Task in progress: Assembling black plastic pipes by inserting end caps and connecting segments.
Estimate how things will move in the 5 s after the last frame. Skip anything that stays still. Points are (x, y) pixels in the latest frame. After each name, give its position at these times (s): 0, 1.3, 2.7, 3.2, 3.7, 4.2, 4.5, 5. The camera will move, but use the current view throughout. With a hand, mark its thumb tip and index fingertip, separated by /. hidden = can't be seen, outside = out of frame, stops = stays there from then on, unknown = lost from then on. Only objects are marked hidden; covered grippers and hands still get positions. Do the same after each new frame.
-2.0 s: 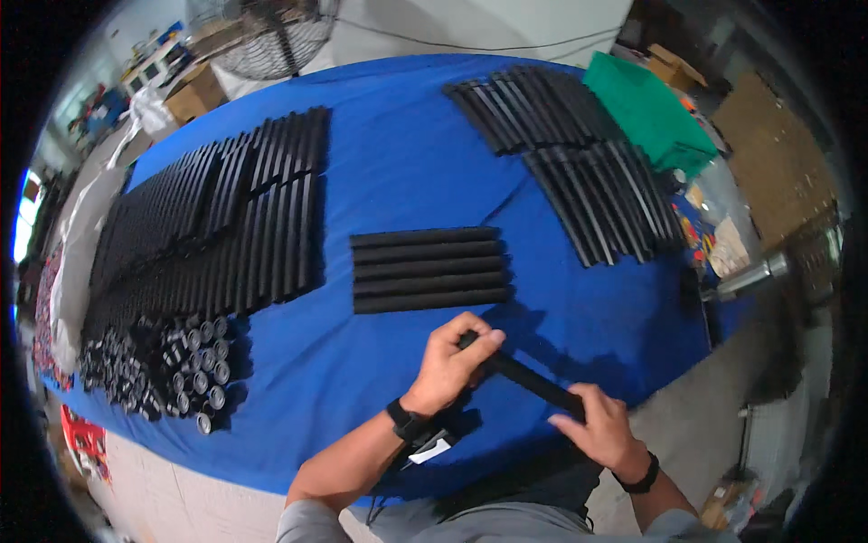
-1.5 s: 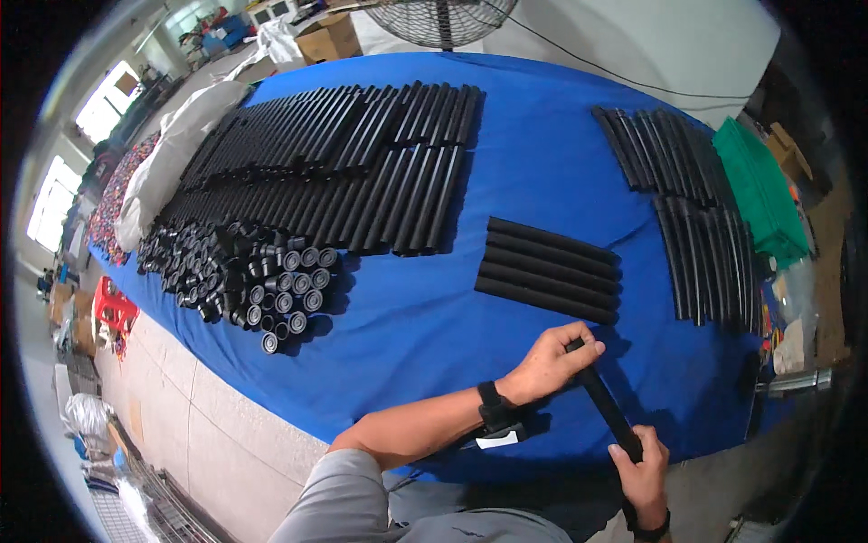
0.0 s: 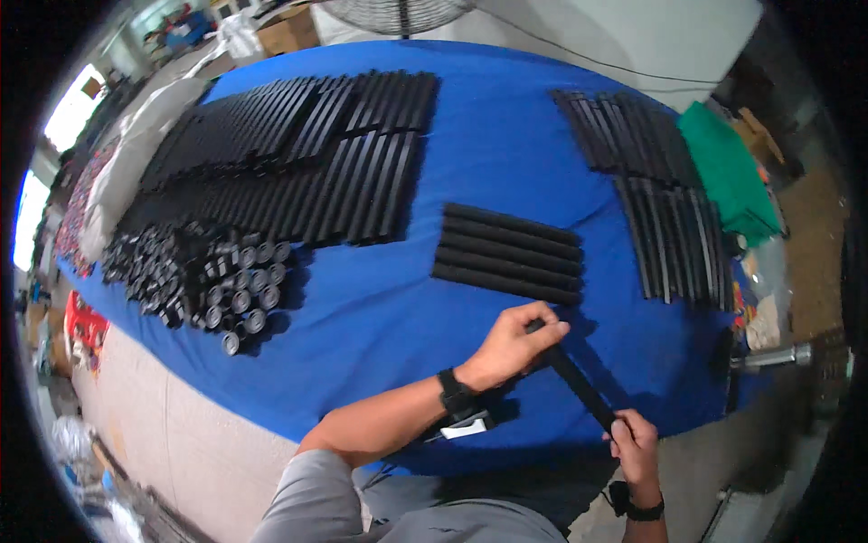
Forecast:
black pipe with end cap: (579, 383) (584, 382) (692, 247) (694, 249) hidden hidden hidden hidden
black plastic pipe: (506, 285) (506, 285) (506, 285) (506, 285) (506, 285) (496, 296) (490, 327) (520, 350)
left hand: (564, 326)/(555, 335) (568, 336)/(556, 335) (558, 352)/(569, 335) (557, 358)/(568, 342) (566, 362)/(565, 370) (396, 317)/(390, 312) (289, 258)/(278, 236) (337, 273)/(333, 242)
right hand: (604, 436)/(611, 424) (621, 421)/(617, 423) (668, 265)/(680, 270) (659, 267)/(674, 248) (653, 267)/(667, 244) (543, 339)/(542, 302) (532, 344)/(527, 318) (558, 373)/(558, 354)

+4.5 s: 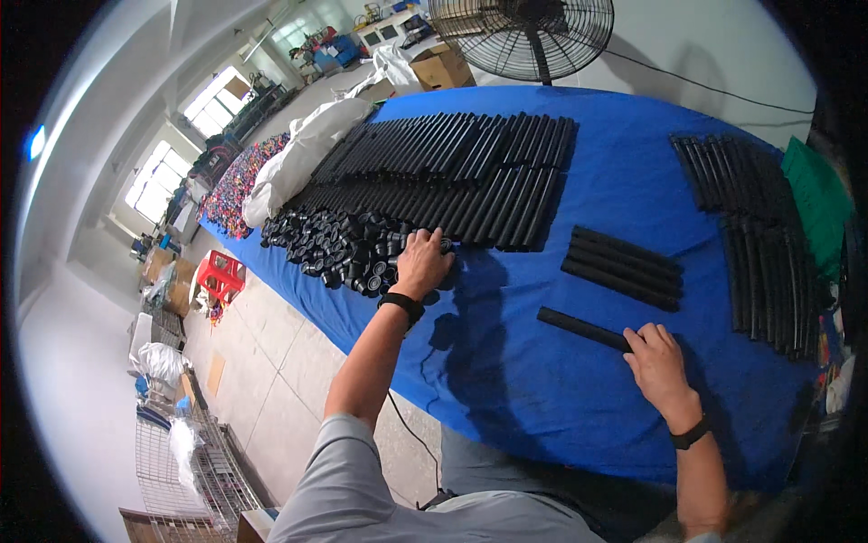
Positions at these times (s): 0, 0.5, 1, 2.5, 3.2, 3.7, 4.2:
black plastic pipe: (597, 334) (617, 358) (676, 385) (664, 384) (660, 386) (730, 372) (672, 383)
black end cap: hidden (482, 253) (628, 369) (616, 385) (615, 381) (626, 370) (625, 385)
left hand: (447, 254)/(440, 235) (484, 267)/(485, 243) (650, 351)/(667, 334) (637, 394)/(672, 378) (641, 383)/(672, 368) (655, 358)/(661, 356) (649, 392)/(679, 365)
right hand: (629, 356)/(628, 331) (646, 387)/(649, 368) (679, 419)/(690, 408) (672, 409)/(687, 387) (659, 428)/(672, 403) (766, 376)/(757, 369) (711, 395)/(685, 405)

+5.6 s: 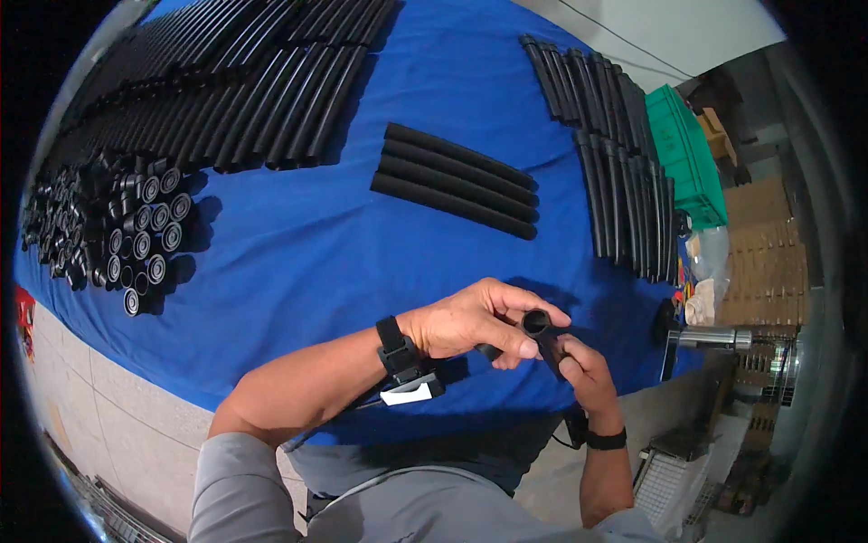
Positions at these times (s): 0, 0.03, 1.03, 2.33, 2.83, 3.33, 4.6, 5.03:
black plastic pipe: (551, 349) (552, 349) (545, 331) (538, 356) (528, 365) (526, 366) (530, 350) (555, 346)
black end cap: (488, 350) (488, 350) (492, 323) (495, 282) (499, 295) (495, 304) (491, 284) (525, 295)
left hand: (533, 354)/(562, 323) (533, 354)/(561, 322) (523, 307)/(546, 279) (486, 228)/(512, 273) (509, 250)/(513, 293) (515, 266)/(503, 300) (527, 295)/(514, 289) (534, 330)/(547, 291)
right hand: (546, 375)/(551, 348) (545, 375)/(550, 349) (541, 364)/(541, 348) (550, 396)/(541, 363) (541, 406)/(524, 379) (537, 405)/(528, 369) (536, 393)/(551, 353) (553, 380)/(566, 353)

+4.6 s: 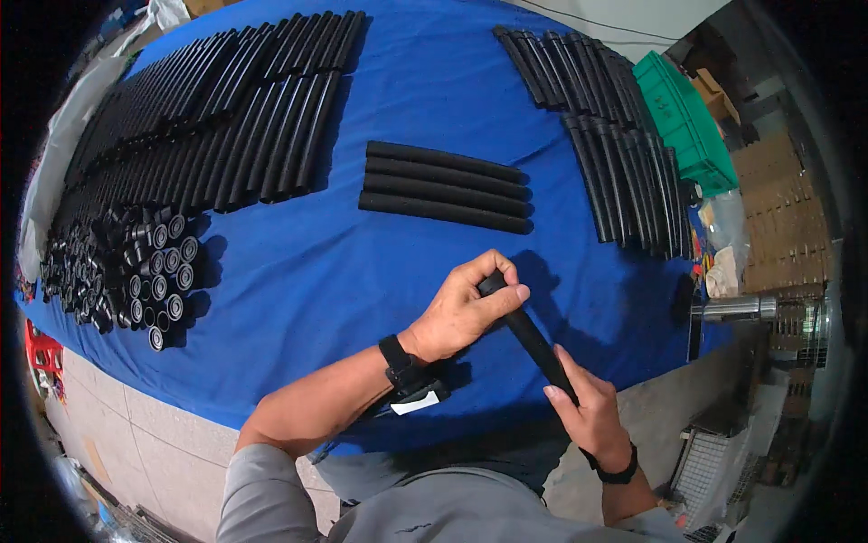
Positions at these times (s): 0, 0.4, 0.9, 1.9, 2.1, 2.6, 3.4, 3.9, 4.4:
black plastic pipe: (537, 346) (563, 339) (542, 346) (453, 369) (456, 366) (447, 378) (471, 373) (470, 363) (477, 357)
black end cap: (491, 284) (526, 291) (508, 263) (415, 298) (406, 304) (397, 318) (404, 301) (398, 293) (411, 287)
left hand: (526, 291)/(513, 287) (533, 326)/(545, 285) (484, 248)/(523, 239) (390, 256)/(413, 274) (332, 266)/(405, 242) (365, 266)/(391, 281) (415, 291)/(409, 289) (416, 282)/(414, 268) (437, 286)/(427, 263)
right hand: (549, 388)/(561, 346) (567, 373)/(578, 345) (551, 410)/(551, 364) (474, 419)/(475, 369) (480, 417)/(491, 375) (466, 421)/(475, 375) (517, 401)/(483, 386) (518, 400)/(503, 394) (536, 390)/(510, 392)

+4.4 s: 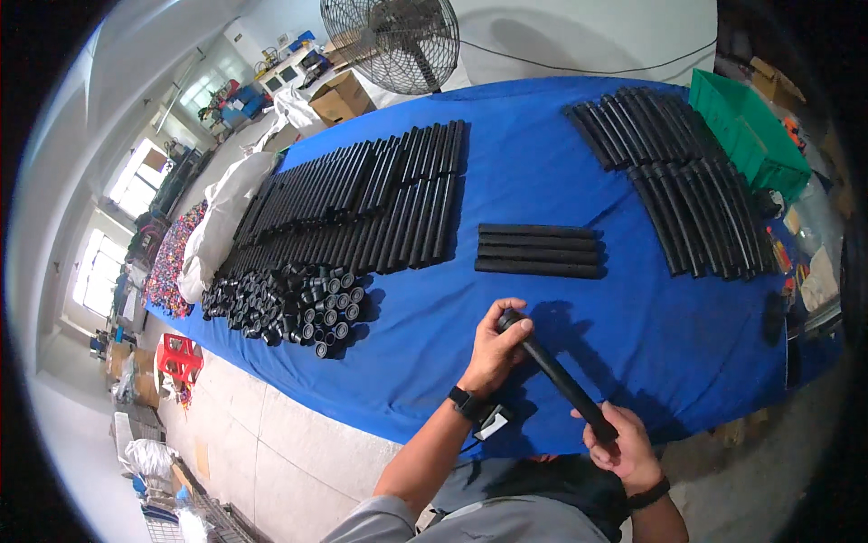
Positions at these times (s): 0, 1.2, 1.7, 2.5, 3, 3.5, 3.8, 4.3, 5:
black plastic pipe: (559, 377) (575, 364) (594, 364) (572, 367) (585, 347) (556, 320) (555, 293) (583, 151) (622, 124)
black end cap: (509, 322) (513, 315) (542, 326) (514, 322) (536, 290) (493, 276) (498, 263) (545, 117) hidden
left hand: (528, 321)/(524, 306) (538, 317)/(531, 298) (557, 325)/(549, 304) (529, 315)/(532, 304) (555, 299)/(554, 285) (512, 266)/(513, 263) (513, 258)/(510, 247) (488, 257)/(512, 236) (520, 277)/(541, 262)
right hand: (607, 407)/(589, 412) (639, 378)/(608, 385) (653, 380)/(632, 392) (628, 390)/(609, 391) (628, 378)/(605, 390) (591, 332)/(575, 346) (582, 327)/(588, 319) (604, 189)/(620, 182) (624, 141)/(631, 133)

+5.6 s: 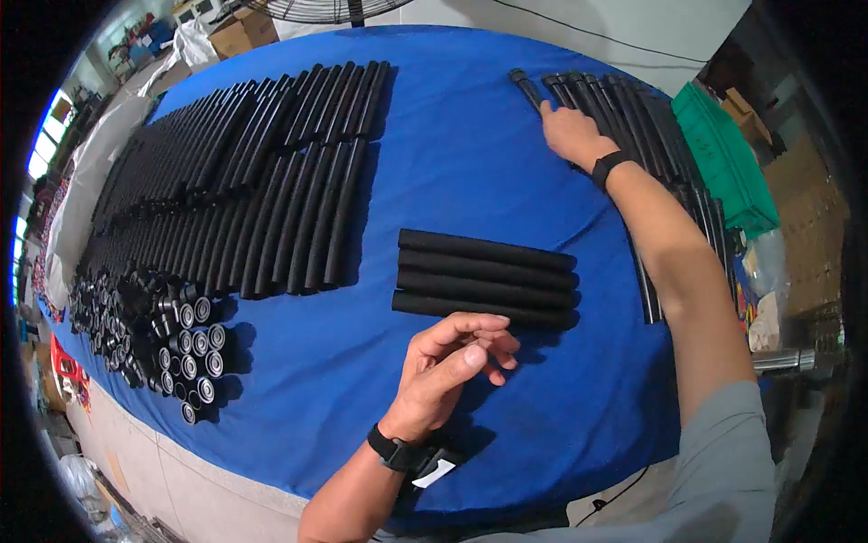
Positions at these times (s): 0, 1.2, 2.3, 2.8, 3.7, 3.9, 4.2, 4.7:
black plastic pipe: (486, 310) (486, 310) (471, 365) (474, 370) (594, 431) (591, 433) (591, 432) (662, 389)
black end cap: hidden hidden (199, 332) (293, 328) (536, 425) (538, 423) (538, 421) (539, 444)
left hand: (476, 352)/(499, 317) (505, 366)/(504, 398) (226, 342)/(205, 312) (293, 345)/(279, 311) (571, 460)/(596, 414) (572, 458)/(599, 413) (572, 453)/(600, 411) (577, 434)/(580, 438)
right hand: (549, 123)/(543, 105) (552, 120)/(555, 93) (513, 380)/(511, 363) (518, 387)/(513, 366) (582, 436)/(608, 398) (587, 451)/(600, 416) (593, 448)/(598, 422) (678, 398)/(682, 372)

